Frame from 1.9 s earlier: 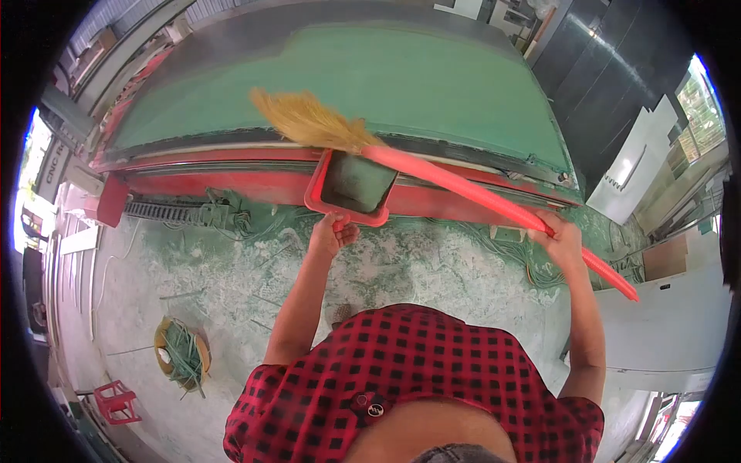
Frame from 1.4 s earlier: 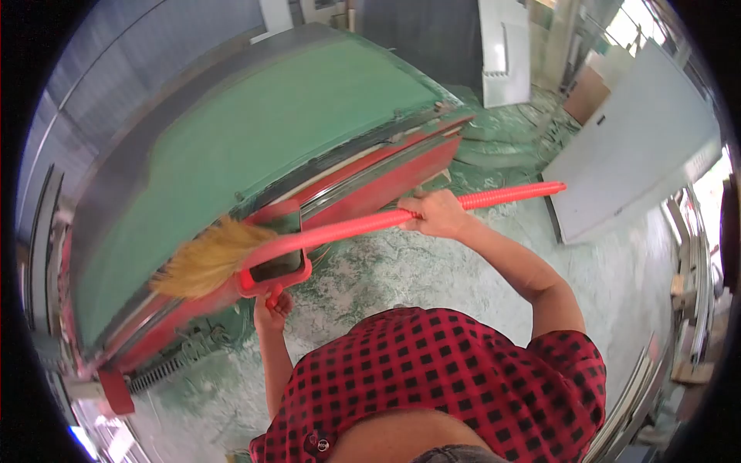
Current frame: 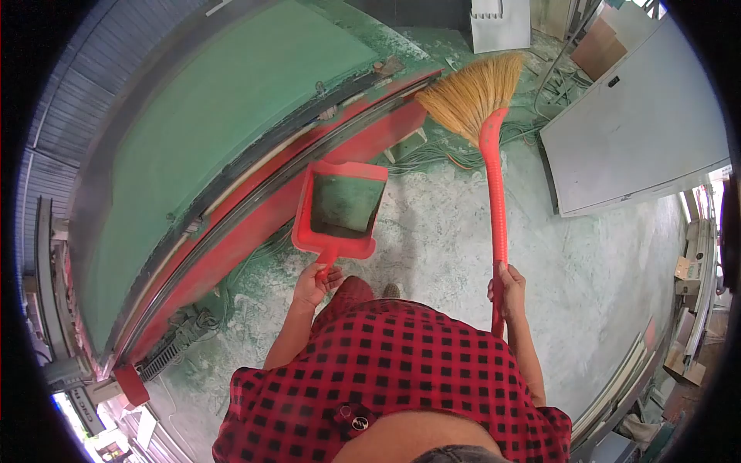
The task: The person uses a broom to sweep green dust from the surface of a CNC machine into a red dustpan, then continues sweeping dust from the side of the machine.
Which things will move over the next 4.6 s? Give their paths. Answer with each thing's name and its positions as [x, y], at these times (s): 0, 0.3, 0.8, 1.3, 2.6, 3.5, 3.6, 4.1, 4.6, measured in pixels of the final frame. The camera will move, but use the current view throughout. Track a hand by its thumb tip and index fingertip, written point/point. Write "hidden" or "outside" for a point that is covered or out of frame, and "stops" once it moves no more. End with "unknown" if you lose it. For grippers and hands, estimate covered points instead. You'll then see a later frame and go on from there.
straw broom with red handle: [493, 168] [473, 148] [456, 128] [499, 79] [472, 43] [442, 33] [449, 29] [436, 36] [437, 45]
red plastic dustpan: [342, 211] [368, 189] [398, 152] [428, 130] [433, 112] stops
left hand: [320, 264]/[331, 262] [342, 236]/[349, 235] [371, 196]/[376, 196] [425, 174]/[429, 175] [440, 155]/[439, 155] stops
right hand: [503, 262]/[495, 269] [494, 225]/[488, 233] [500, 192]/[496, 202] [553, 134]/[552, 143] [539, 79]/[540, 84] [495, 75]/[492, 79] [500, 72]/[495, 75] [488, 75]/[486, 78] [494, 81]/[492, 85]

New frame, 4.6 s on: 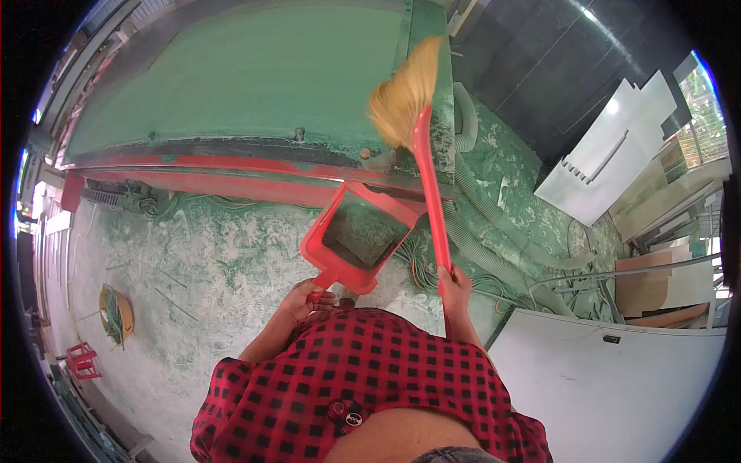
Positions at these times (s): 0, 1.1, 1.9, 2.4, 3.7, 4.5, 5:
straw broom with red handle: [428, 179] [461, 169] [401, 177] [405, 200] [368, 230] [350, 259] [337, 249]
red plastic dustpan: [361, 237] [356, 246] [337, 234] [318, 228] [294, 228] [282, 236] [283, 241]
left hand: [318, 287]/[325, 283] [316, 300]/[323, 296] [307, 290]/[318, 286] [295, 282]/[304, 279] [277, 272]/[287, 269] [268, 269]/[279, 266] [271, 268]/[282, 263]
right hand: [444, 267]/[442, 266] [464, 243]/[459, 244] [446, 257]/[456, 249] [479, 302]/[490, 285] [466, 317]/[477, 301] [459, 307]/[471, 286] [438, 280]/[446, 258]

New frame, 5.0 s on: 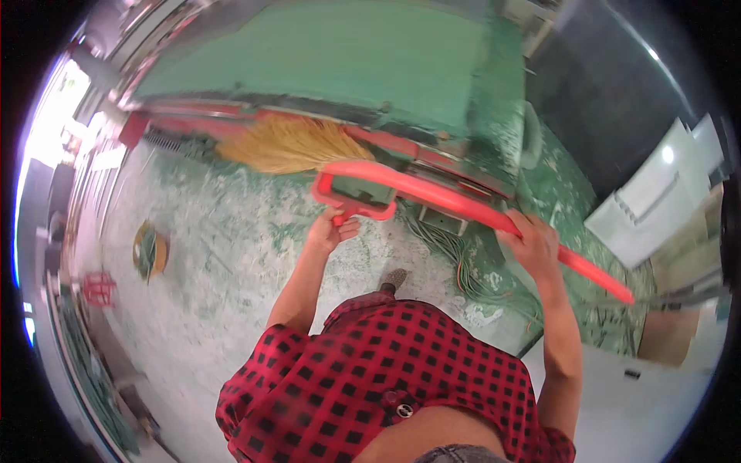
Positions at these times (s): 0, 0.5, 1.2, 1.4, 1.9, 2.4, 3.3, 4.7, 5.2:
straw broom with red handle: [417, 188] [455, 169] [518, 136] [484, 117] [507, 116] [570, 144] [587, 159] [580, 219] [619, 290]
red plastic dustpan: [357, 189] [367, 173] [402, 187] [404, 185] [404, 185] [430, 195] [456, 199] [501, 226] [556, 250]
left hand: [340, 210]/[350, 210] [343, 212]/[350, 214] [359, 225]/[370, 227] [361, 226]/[371, 227] [367, 227]/[375, 229] [400, 245]/[406, 245] [426, 243]/[432, 243] [456, 247]/[456, 251] [521, 268]/[518, 270]
right hand: [501, 233]/[511, 214] [515, 249]/[526, 237] [569, 233]/[574, 229] [559, 180]/[564, 174] [577, 140]/[580, 136] [645, 182]/[648, 176] [641, 206]/[645, 202] [585, 277]/[576, 281] [603, 331]/[596, 332]

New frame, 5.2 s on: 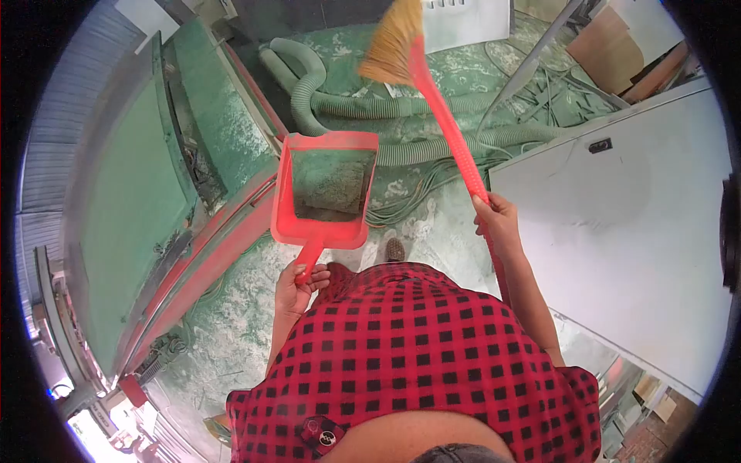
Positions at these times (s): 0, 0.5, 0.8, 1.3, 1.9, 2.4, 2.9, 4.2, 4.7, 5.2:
straw broom with red handle: [449, 127] [463, 150] [445, 104] [406, 23] outside outside outside outside stops
red plastic dustpan: [326, 191] [341, 154] [333, 103] [293, 48] [271, 21] outside [267, 6] [245, 6] [248, 13] [255, 17]
left hand: [300, 266]/[311, 258] [314, 223]/[327, 219] [310, 159]/[321, 159] [278, 91]/[289, 93] [285, 42]/[289, 45] outside/[301, 7] [293, 7]/[295, 12] outside outside/[282, 5] outside/[291, 7]
right hand: [475, 198]/[473, 200] [478, 188]/[479, 196] [458, 131]/[462, 141] [415, 28]/[420, 39] outside outside outside outside outside outside

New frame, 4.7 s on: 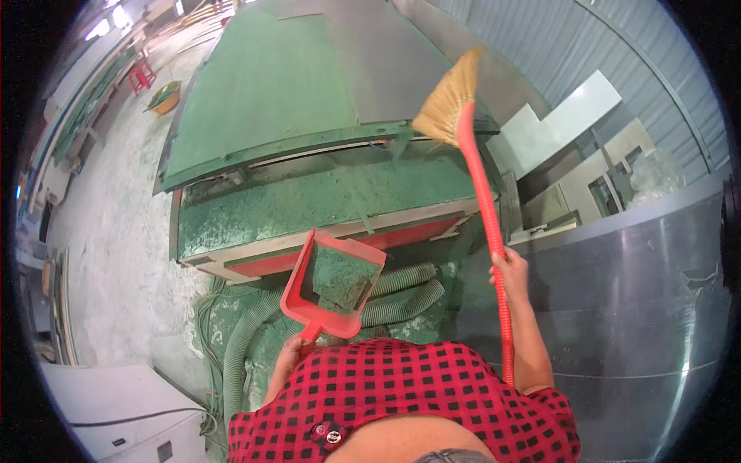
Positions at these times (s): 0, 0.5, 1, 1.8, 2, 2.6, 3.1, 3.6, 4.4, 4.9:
straw broom with red handle: [484, 197] [481, 204] [407, 198] [378, 149] [360, 164] [352, 164] [332, 147] [304, 153] [313, 106] [263, 158]
red plastic dustpan: [335, 285] [318, 292] [316, 294] [287, 301] [282, 299] [281, 304] [272, 304] [249, 319] [233, 319] [224, 330]
left hand: [305, 341]/[311, 334] [300, 354]/[303, 343] [297, 352]/[303, 345] [280, 362]/[286, 354] [279, 362]/[283, 353] [278, 363]/[284, 355] [272, 364]/[277, 356] [259, 373]/[265, 367] [246, 375]/[253, 367] [241, 382]/[249, 375]
right hand: [494, 251]/[493, 247] [484, 226]/[483, 223] [435, 249]/[434, 239] [410, 180]/[415, 170] [413, 198]/[414, 176] [392, 196]/[394, 177] [386, 188]/[388, 164] [344, 178]/[349, 167] [336, 126]/[342, 119] [290, 170]/[289, 155]

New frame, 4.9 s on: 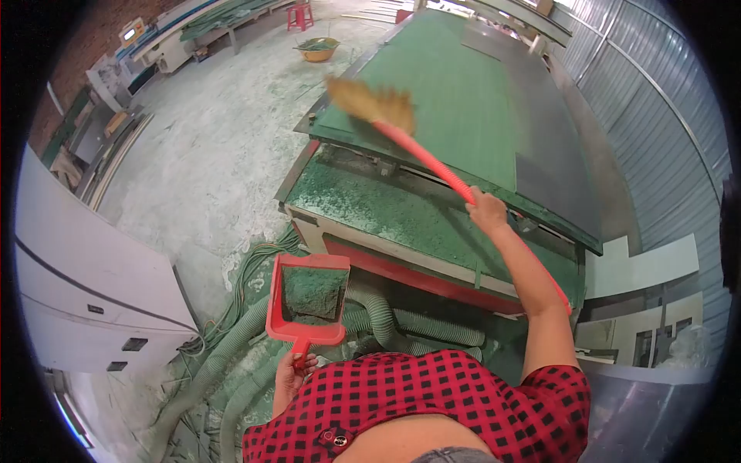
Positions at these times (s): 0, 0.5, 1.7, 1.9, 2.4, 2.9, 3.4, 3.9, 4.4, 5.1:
straw broom with red handle: [452, 179] [453, 164] [483, 220] [537, 248] [581, 282] [526, 260] [509, 256] [564, 270] [500, 245] [479, 232]
red plastic dustpan: [309, 299] [322, 295] [341, 298] [354, 296] [377, 304] [368, 302] [370, 307] [379, 302] [358, 299] [340, 295]
left hand: [297, 354]/[305, 350] [302, 351]/[309, 346] [315, 352]/[328, 355] [322, 346]/[334, 349] [335, 351]/[347, 355] [331, 350]/[340, 353] [340, 354]/[349, 355] [346, 350]/[353, 346] [330, 349]/[337, 347] [316, 343]/[325, 342]
right hand: [469, 206]/[474, 192] [484, 209]/[489, 192] [510, 272]/[517, 255] [545, 304]/[553, 290] [567, 334]/[573, 329] [527, 314]/[527, 310] [519, 328]/[518, 318] [552, 342]/[555, 333] [508, 301]/[506, 295] [495, 310]/[494, 299]

